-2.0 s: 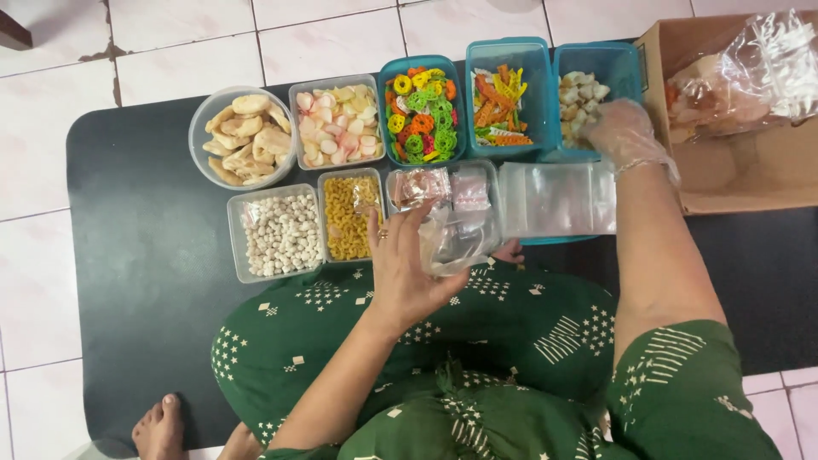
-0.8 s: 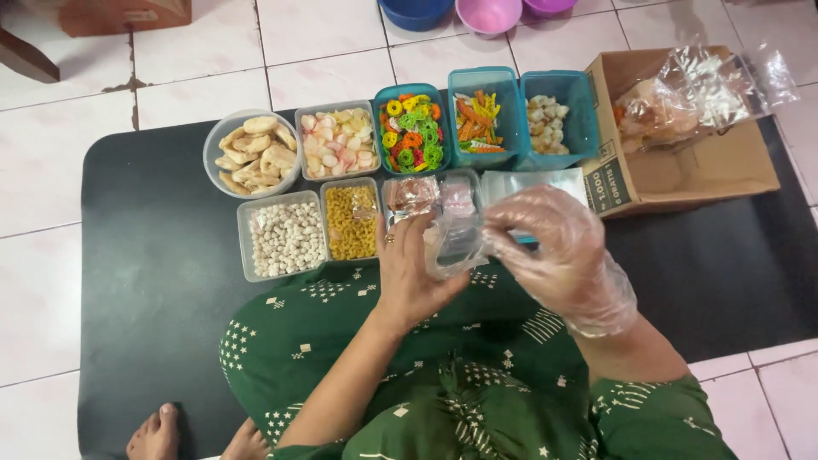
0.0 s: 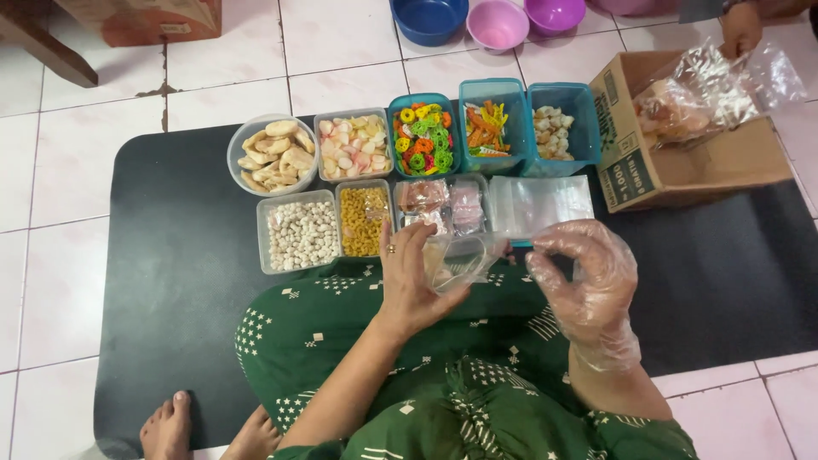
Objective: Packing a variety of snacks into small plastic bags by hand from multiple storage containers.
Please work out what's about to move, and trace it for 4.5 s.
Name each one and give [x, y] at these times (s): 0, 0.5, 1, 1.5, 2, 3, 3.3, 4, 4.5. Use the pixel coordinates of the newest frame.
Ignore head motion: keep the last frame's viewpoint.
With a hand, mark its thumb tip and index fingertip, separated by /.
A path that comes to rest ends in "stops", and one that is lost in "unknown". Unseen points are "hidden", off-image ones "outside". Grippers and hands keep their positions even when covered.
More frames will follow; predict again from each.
clear plastic zip bag: [458, 261] [449, 265] [450, 267] [453, 268] [456, 270] [452, 273] [453, 265] [435, 249] [457, 229]
handful of small white and tan snack pieces: [438, 270] hidden hidden hidden hidden [432, 268] [425, 270] [414, 260] [429, 240]
left hand: [474, 280]/[436, 228] [469, 280]/[434, 230] [467, 285]/[437, 234] [469, 288]/[441, 237] [473, 295]/[442, 234] [462, 279]/[438, 248] [458, 285]/[428, 231] [392, 234]/[414, 229] [389, 230]/[389, 231]
right hand: [520, 252]/[532, 246] [473, 287]/[455, 271] [466, 288]/[460, 277] [468, 287]/[464, 278] [469, 292]/[466, 284] [464, 309]/[465, 294] [458, 291]/[462, 286] [450, 287]/[458, 286] [489, 274]/[489, 272]

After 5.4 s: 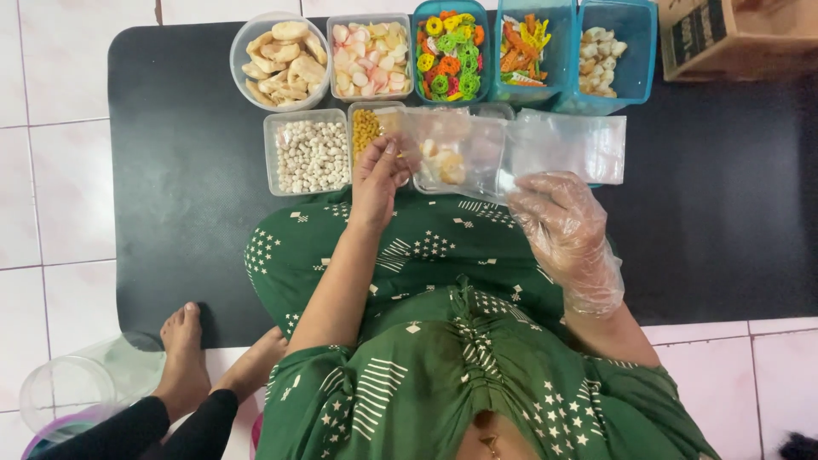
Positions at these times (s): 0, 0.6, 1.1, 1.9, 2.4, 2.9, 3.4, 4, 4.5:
clear plastic zip bag: [470, 153] [459, 166] [457, 191] [501, 149] [499, 138] [487, 149] [483, 155] [464, 161] [439, 174]
handful of small white and tan snack pieces: [444, 162] hidden hidden [461, 135] [463, 134] [454, 143] [450, 154] [442, 164] [406, 170]
left hand: [389, 148]/[391, 136] [480, 219]/[441, 150] [453, 188]/[444, 144] [374, 166]/[334, 115] [367, 146]/[376, 124] [380, 148]/[395, 129] [404, 157]/[388, 123] [477, 219]/[445, 166] [438, 181]/[393, 141]
right hand: [509, 199]/[507, 199] [482, 222]/[474, 210] [471, 227]/[473, 211] [519, 197]/[517, 177] [516, 188]/[521, 184] [510, 188]/[512, 188] [511, 189]/[512, 188] [496, 200]/[498, 193] [464, 214]/[465, 203]

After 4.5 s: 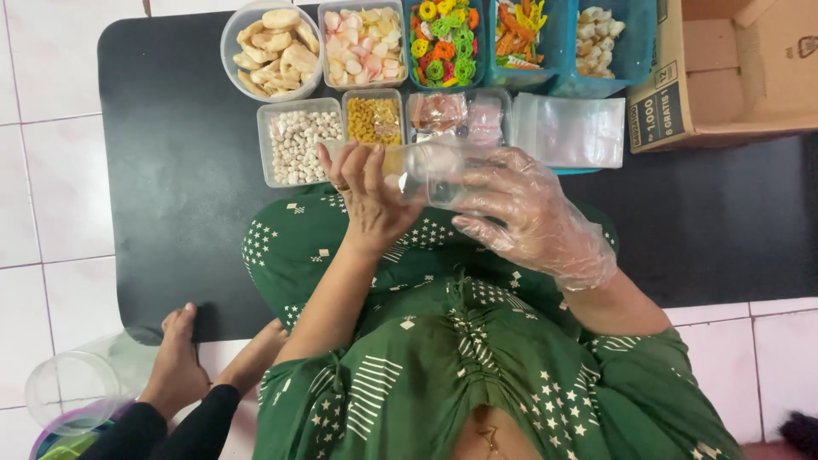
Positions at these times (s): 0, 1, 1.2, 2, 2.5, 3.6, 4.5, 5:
clear plastic zip bag: [428, 172] [338, 190] [316, 190] [296, 191] [276, 191] [279, 166] [332, 169] [362, 170]
handful of small white and tan snack pieces: [394, 169] [326, 183] [311, 181] [291, 179] [288, 178] [278, 157] [320, 158] hidden
left hand: [430, 178]/[381, 140] [372, 178]/[277, 159] [367, 180]/[265, 159] [341, 178]/[245, 158] [360, 177]/[253, 155] [335, 134]/[225, 136] [360, 149]/[273, 132] [390, 158]/[315, 131]
right hand: [454, 214]/[454, 202] [461, 143]/[462, 141] [451, 146]/[451, 145] [454, 144]/[455, 142] [475, 147]/[479, 145] [405, 91]/[408, 86] [474, 41]/[473, 20] [455, 71]/[452, 62]

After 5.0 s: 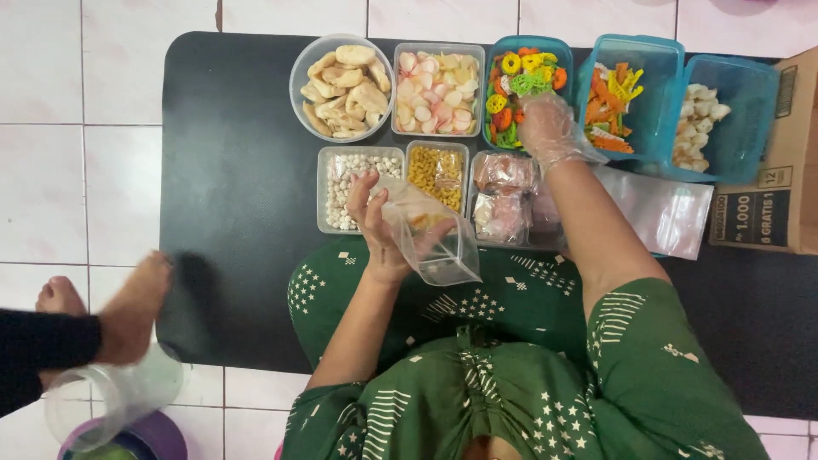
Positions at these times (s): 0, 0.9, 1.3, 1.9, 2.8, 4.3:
clear plastic zip bag: [427, 233] [429, 211] [421, 199] [450, 232] [462, 236] [480, 219]
orange ring cracker: hidden [462, 224] [418, 218] [429, 207] [445, 206] [448, 225]
left hand: [455, 221]/[388, 192] [474, 228]/[404, 195] [469, 223]/[396, 195] [474, 231]/[409, 203] [487, 235]/[425, 198] [501, 240]/[445, 207]
right hand: [524, 120]/[523, 109] [460, 237]/[464, 214] [430, 199]/[433, 196] [544, 117]/[539, 115] [527, 119]/[528, 104] [535, 247]/[516, 242]

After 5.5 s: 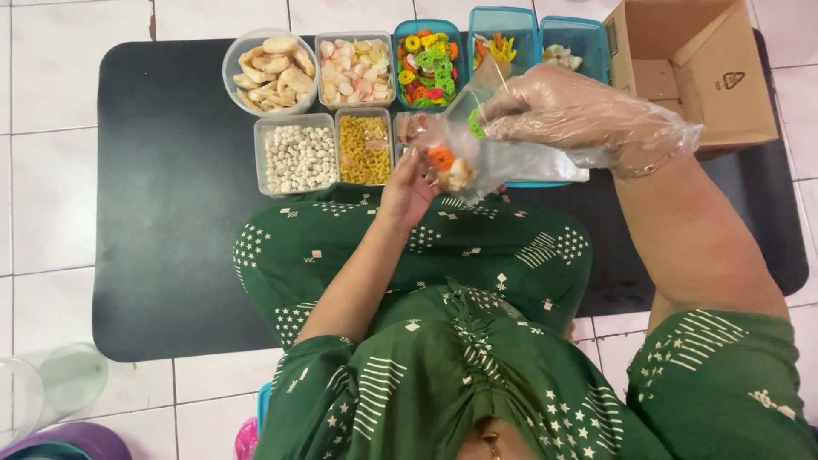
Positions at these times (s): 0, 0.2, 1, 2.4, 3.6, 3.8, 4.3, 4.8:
clear plastic zip bag: [463, 143] [467, 149] [465, 162] [465, 186] [461, 180] stops
handful of small white and tan snack pieces: [458, 175] [461, 181] [466, 194] [469, 205] [466, 200] stops
orange ring cracker: [440, 158] [446, 165] [448, 178] [444, 181] [444, 174] stops
green ring cracker: [477, 123] [475, 127] [446, 159] [461, 175] [463, 170] [466, 175] [465, 175] [475, 179]
left hand: [414, 153]/[424, 149] [423, 161]/[431, 155] [437, 169]/[438, 163] [450, 185]/[444, 174] [453, 182]/[445, 173] [455, 184]/[446, 172] [459, 186]/[450, 173] [453, 183]/[442, 173]
right hand: [501, 136]/[494, 127] [494, 152]/[482, 136] [468, 184]/[455, 172] [485, 195]/[470, 182] [479, 186]/[464, 175] [477, 181]/[464, 174] [475, 180]/[459, 174] [471, 153]/[470, 169]

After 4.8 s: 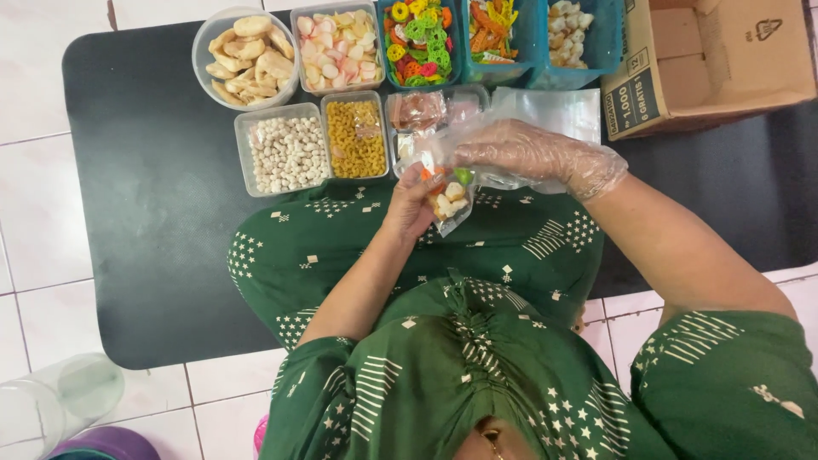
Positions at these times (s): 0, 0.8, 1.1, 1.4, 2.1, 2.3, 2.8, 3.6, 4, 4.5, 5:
green ring cracker: [463, 175] [453, 171] [455, 174] [459, 183] [441, 147] [442, 150] [444, 152] [450, 158] [443, 155] [446, 155] [431, 152]
right hand: [455, 153]/[457, 166] [442, 205]/[461, 195] [448, 214]/[460, 194] [453, 209]/[466, 194] [446, 175]/[432, 150] [446, 175]/[431, 149] [472, 189]/[449, 142] [464, 183]/[455, 161] [453, 181]/[447, 153] [442, 181]/[440, 152] [443, 206]/[440, 168]

